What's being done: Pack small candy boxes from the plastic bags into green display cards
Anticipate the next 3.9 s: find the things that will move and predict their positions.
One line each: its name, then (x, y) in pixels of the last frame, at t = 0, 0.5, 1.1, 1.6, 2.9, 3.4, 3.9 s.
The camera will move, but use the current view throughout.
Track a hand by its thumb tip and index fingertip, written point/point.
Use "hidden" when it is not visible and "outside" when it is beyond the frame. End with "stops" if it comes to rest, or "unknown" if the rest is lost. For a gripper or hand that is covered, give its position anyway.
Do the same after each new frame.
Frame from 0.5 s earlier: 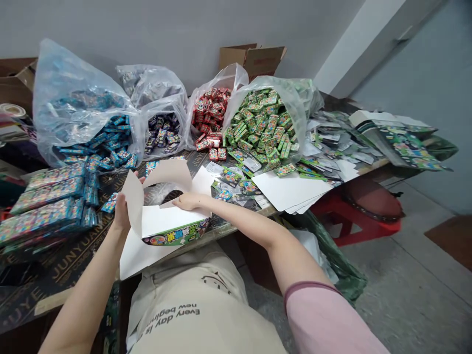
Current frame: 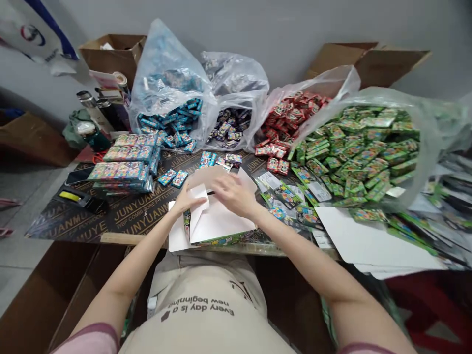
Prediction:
green printed cardboard display box: (218, 211) (218, 211) (219, 215) (225, 216) (237, 185) (231, 194) (231, 194)
stack of multicolored candy packs: (121, 177) (121, 177) (121, 177) (121, 177) (121, 177) (121, 177) (131, 178)
right hand: (225, 191)/(222, 188) (221, 197)/(222, 171) (219, 200)/(217, 183) (226, 202)/(221, 181) (234, 202)/(244, 185) (167, 183)/(161, 192) unknown

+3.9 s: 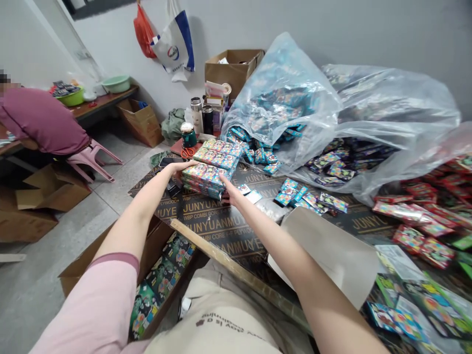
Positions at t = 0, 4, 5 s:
stack of multicolored candy packs: (216, 159) (216, 176) (213, 210)
left hand: (200, 164)/(194, 172) (207, 169)/(207, 174) (209, 227)/(204, 188)

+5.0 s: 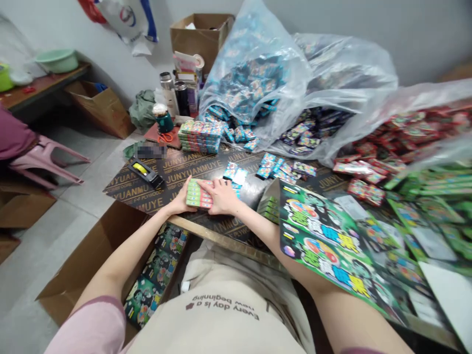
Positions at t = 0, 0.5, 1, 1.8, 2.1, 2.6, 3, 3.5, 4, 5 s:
green printed cardboard display box: (313, 236) (313, 236) (308, 226) (319, 228) (313, 232) (313, 232) (313, 232) (313, 232) (304, 222) (327, 232)
stack of multicolored candy packs: hidden hidden (311, 252) (311, 252) (311, 252) (311, 252) (311, 252) (311, 252) (308, 242) hidden
stack of multicolored candy packs: (201, 194) (272, 257) (316, 205) (319, 207) (309, 207) (308, 214) (305, 213) (299, 211) (295, 201) hidden
left hand: (200, 211)/(189, 174) (240, 195)/(242, 188) (283, 214)/(273, 214) (297, 218)/(286, 162) (287, 222)/(295, 174) (304, 217)/(305, 188) (298, 214)/(299, 188) (291, 211)/(288, 190) (269, 181)/(278, 177) (314, 234)/(308, 212)
right hand: (207, 211)/(198, 180) (286, 290)/(258, 214) (312, 217)/(314, 182) (314, 216)/(312, 183) (302, 222)/(298, 185) (321, 206)/(315, 186) (314, 212)/(314, 189) (301, 214)/(303, 194) unknown

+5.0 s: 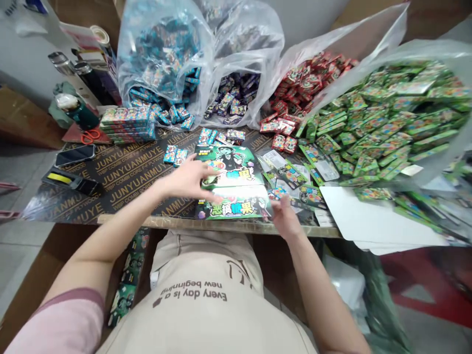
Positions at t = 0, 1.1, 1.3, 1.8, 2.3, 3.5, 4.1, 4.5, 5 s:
green printed cardboard display box: (232, 184) (221, 174) (220, 176) (220, 170) (199, 200) (188, 209) (188, 209) (192, 204) (195, 197)
piece of clear tape: hidden hidden hidden hidden hidden (78, 191) (95, 204) (189, 259) hidden
left hand: (218, 189)/(222, 172) (198, 199)/(201, 184) (204, 202)/(205, 182) (214, 201)/(222, 179) (178, 216)/(167, 198) (86, 191)/(78, 189) (84, 211)/(80, 203) (192, 239)/(193, 217) (187, 239)/(192, 217)
right hand: (282, 196)/(262, 212) (245, 199)/(248, 207) (242, 200)/(248, 193) (234, 198)/(232, 180) (220, 209)/(231, 182) (76, 187)/(83, 193) (107, 203)/(114, 206) (189, 297)/(186, 297) (192, 250)/(194, 255)

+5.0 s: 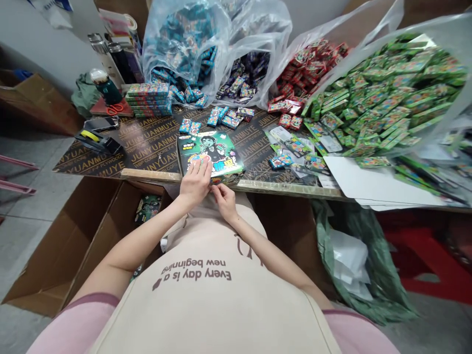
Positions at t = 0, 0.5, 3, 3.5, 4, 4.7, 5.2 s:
green printed cardboard display box: (211, 157) (210, 157) hidden (128, 262) hidden hidden hidden
green display card in clear sleeve: hidden hidden hidden hidden (300, 143) (278, 120) (239, 125)
right hand: (212, 187)/(213, 196) (212, 181)/(213, 193) (193, 176)/(192, 174) (218, 161)/(219, 162) (297, 147)/(307, 143) (295, 103)/(289, 112) (251, 108)/(256, 102)

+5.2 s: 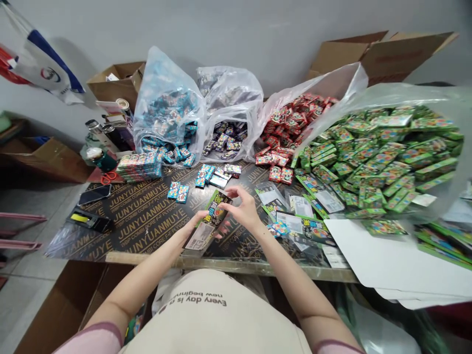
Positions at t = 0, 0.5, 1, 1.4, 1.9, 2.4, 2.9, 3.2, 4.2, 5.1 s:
green display card in clear sleeve: (209, 221) (205, 229) (208, 223) (209, 216) (209, 227) (209, 231) (209, 231) (211, 233) (193, 212) (187, 231)
small blue candy box: (274, 231) (274, 231) (274, 231) (274, 231) (274, 231) (274, 231) (274, 231) (274, 231) (270, 229) (240, 225)
left hand: (209, 211)/(226, 215) (212, 227)/(219, 219) (206, 216)/(204, 225) (206, 220)/(207, 219) (201, 200)/(205, 202) (205, 206)/(204, 205) (203, 210)/(204, 209) (205, 213)/(205, 212) (177, 201)/(173, 200) (209, 241)/(217, 217)
right hand: (220, 202)/(226, 192) (212, 222)/(207, 203) (209, 210)/(209, 208) (212, 222)/(213, 215) (223, 202)/(214, 202) (215, 205)/(213, 205) (212, 207)/(212, 208) (216, 215)/(213, 212) (252, 225)/(267, 205) (236, 237)/(237, 210)

